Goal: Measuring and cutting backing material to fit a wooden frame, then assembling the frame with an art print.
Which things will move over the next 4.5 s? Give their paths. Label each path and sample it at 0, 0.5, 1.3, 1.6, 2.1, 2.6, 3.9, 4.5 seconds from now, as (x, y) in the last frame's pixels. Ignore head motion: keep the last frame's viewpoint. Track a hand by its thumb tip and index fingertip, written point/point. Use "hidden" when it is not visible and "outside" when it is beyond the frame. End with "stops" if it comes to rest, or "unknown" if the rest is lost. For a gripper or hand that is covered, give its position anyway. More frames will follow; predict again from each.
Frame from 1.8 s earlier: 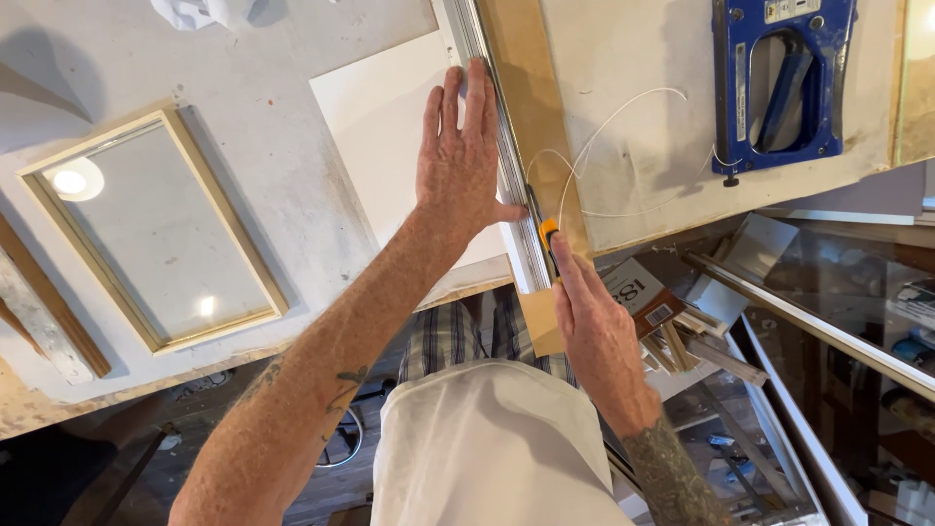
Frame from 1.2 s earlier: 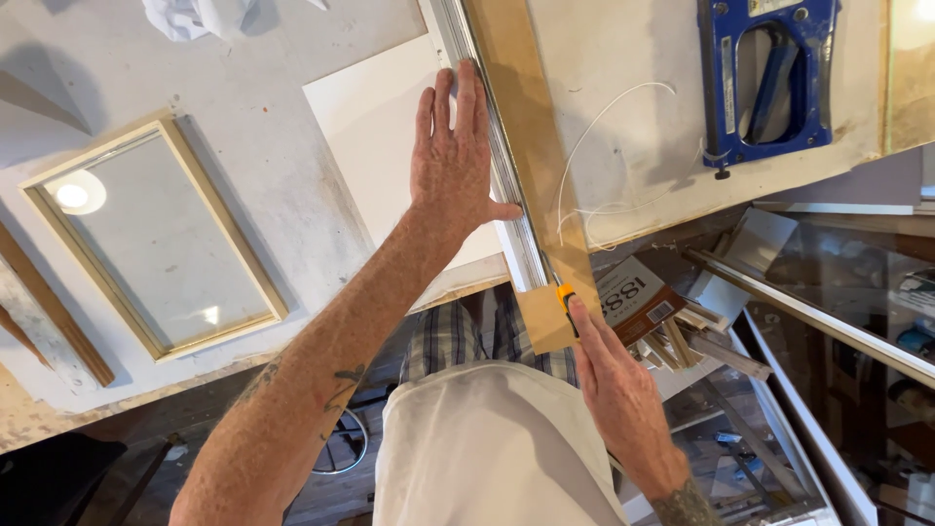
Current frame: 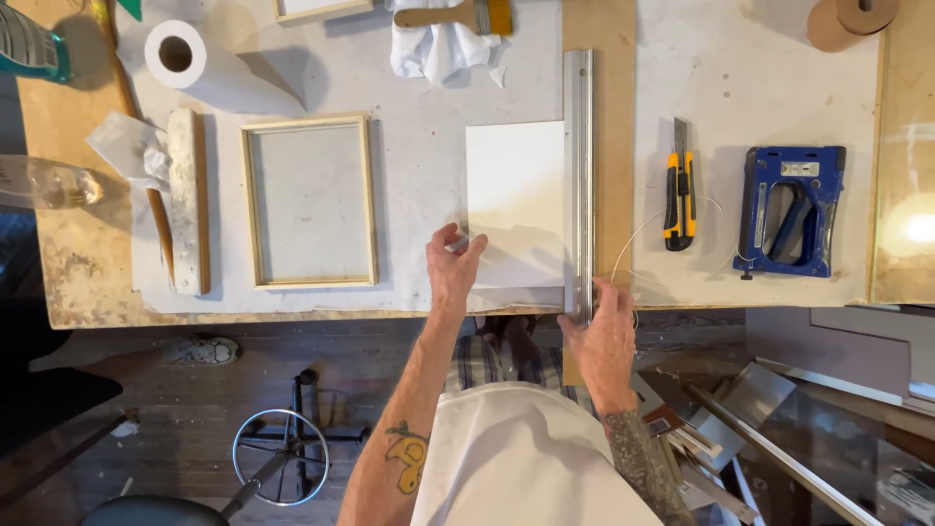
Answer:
long metal straightedge: (579, 186) (586, 188) (598, 186) stops
red art print with white border and back: (517, 206) (519, 206) (481, 295) (465, 297) (479, 256) (392, 232) (419, 235) (355, 224)
left hand: (487, 239)/(453, 228) (482, 231)/(474, 223) (425, 352)/(426, 346) (357, 338)/(368, 332) (348, 286)/(356, 243) (278, 239)/(307, 206) (282, 225)/(302, 192) (264, 302)/(228, 232)
right hand: (561, 321)/(594, 281) (580, 316)/(612, 279) (599, 236)/(533, 259) (590, 269)/(550, 272) (582, 264)/(546, 257) (497, 259)/(459, 252) (448, 238)/(445, 228) (376, 233)/(392, 219)

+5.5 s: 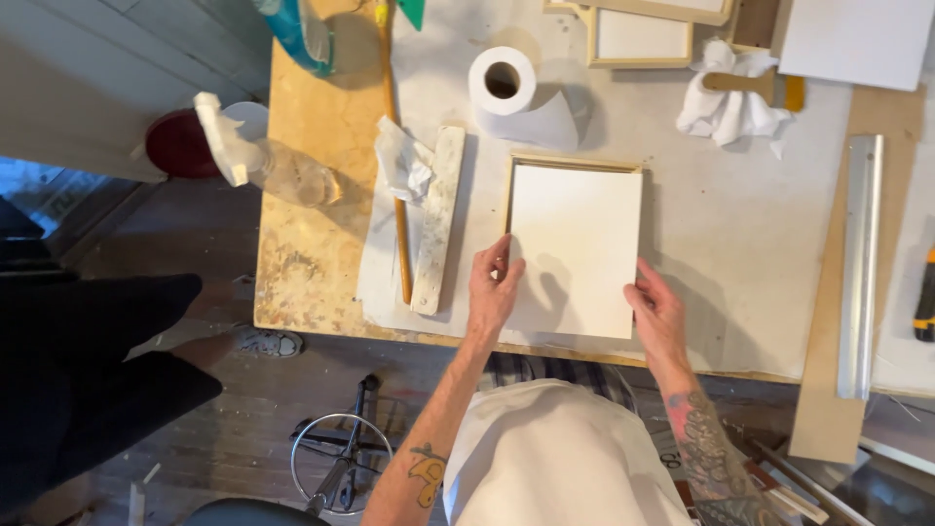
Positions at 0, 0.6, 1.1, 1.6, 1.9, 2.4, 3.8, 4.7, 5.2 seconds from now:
left hand: (521, 262)/(505, 237) (522, 260)/(503, 238) (523, 258)/(503, 235) (525, 262)/(504, 235) (526, 263)/(506, 236) (499, 269)/(504, 245) (507, 286)/(498, 261) (507, 273)/(517, 203) (505, 269)/(514, 200)
right hand: (627, 287)/(641, 259) (619, 282)/(635, 254) (607, 288)/(637, 253) (591, 300)/(629, 258) (596, 295)/(630, 259) (600, 296)/(632, 258) (618, 300)/(639, 274) (617, 245)/(636, 192) (617, 241)/(633, 189)

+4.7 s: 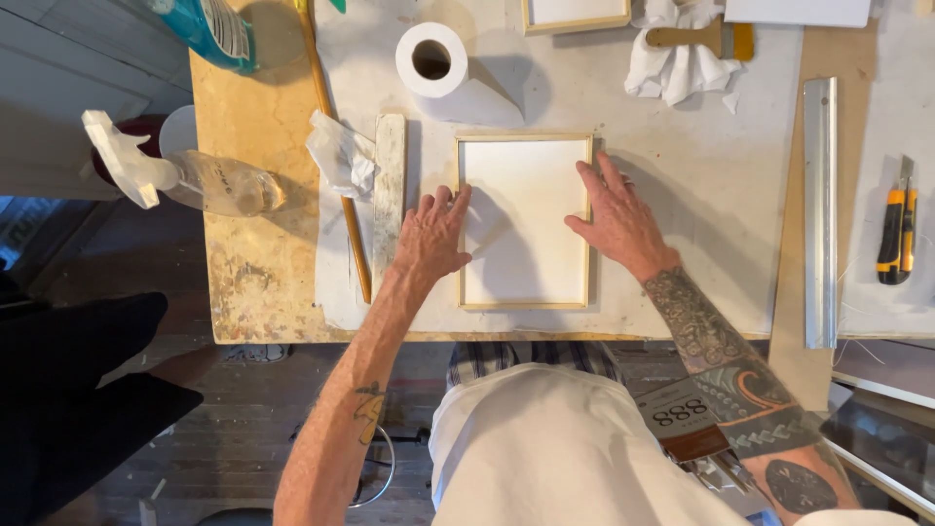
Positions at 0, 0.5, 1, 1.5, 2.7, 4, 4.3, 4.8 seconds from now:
left hand: (465, 261)/(467, 188) (463, 257)/(463, 186) (464, 296)/(478, 217) (464, 300)/(479, 217) (473, 285)/(480, 200) (473, 277)/(479, 244) (472, 343)/(456, 363) (410, 419)/(412, 410)
right hand: (568, 223)/(583, 165) (569, 217)/(581, 161) (570, 291)/(561, 215) (575, 300)/(560, 218) (568, 278)/(564, 194) (595, 303)/(586, 239) (618, 351)/(634, 379) (635, 461)/(631, 451)

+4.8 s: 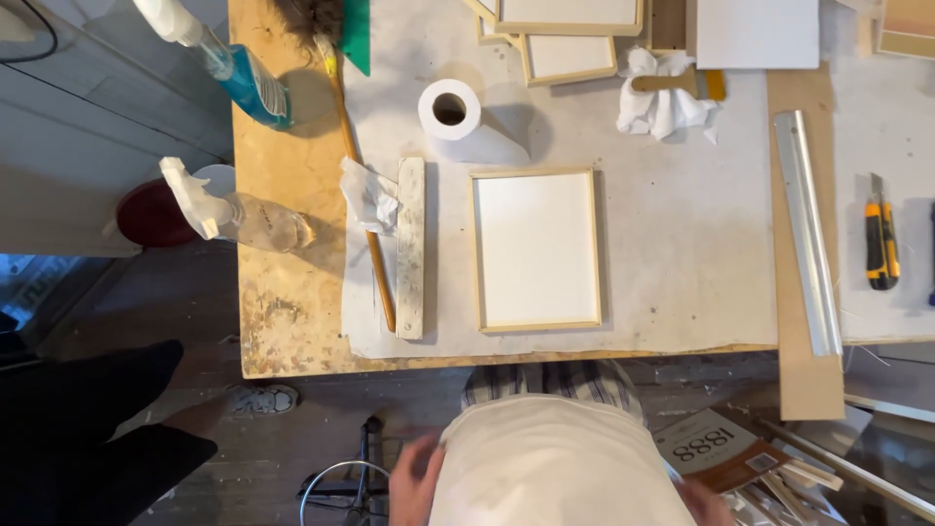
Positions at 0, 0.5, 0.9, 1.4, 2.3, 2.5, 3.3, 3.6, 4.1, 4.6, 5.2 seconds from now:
red art print with white border and back: (536, 250) (542, 254) (580, 250) (590, 240) stops
light wooden frame with glass: (536, 250) (543, 254) (580, 250) (592, 246) stops
white backing board: (757, 31) (757, 31) (757, 31) (757, 31) (864, 18) (777, 160) (662, 267) (689, 264) (781, 322) (863, 393) (923, 451)
left hand: (438, 454)/(439, 446) (492, 283)/(475, 262) (512, 287)/(506, 264) (525, 297)/(504, 279) (603, 283)/(580, 259) (678, 255)/(659, 214) (587, 312)/(592, 321) (660, 335)/(652, 314) (689, 366)/(703, 362) (776, 425)/(789, 434) (897, 525)/(883, 510)
right hand: (669, 494)/(663, 486) (592, 280)/(603, 255) (617, 284)/(633, 252) (777, 85)/(767, 95) (869, 126)/(860, 125) (847, 235)/(849, 224) (680, 414)/(699, 363) (759, 398)/(810, 327) (829, 437)/(847, 420) (914, 494)/(914, 492) outside

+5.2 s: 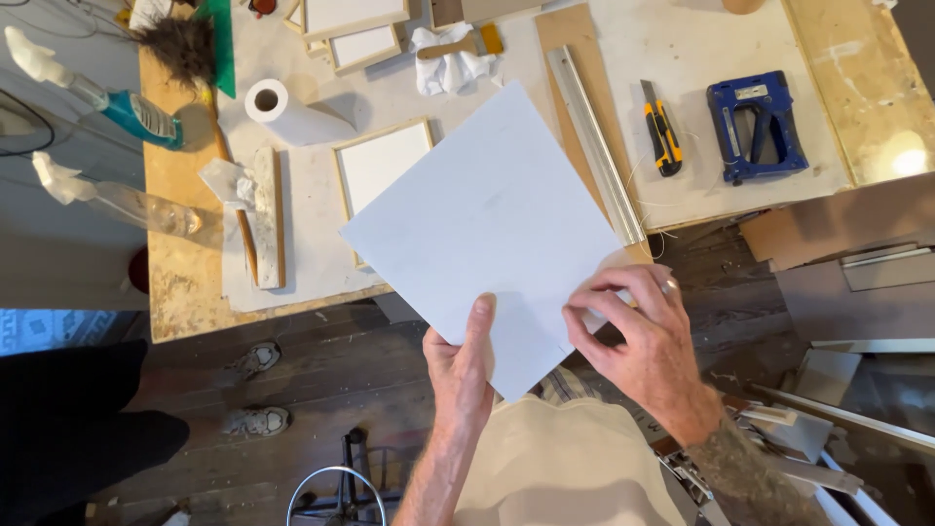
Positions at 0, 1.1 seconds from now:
left hand: (484, 301)/(491, 298) (484, 306)/(498, 318)

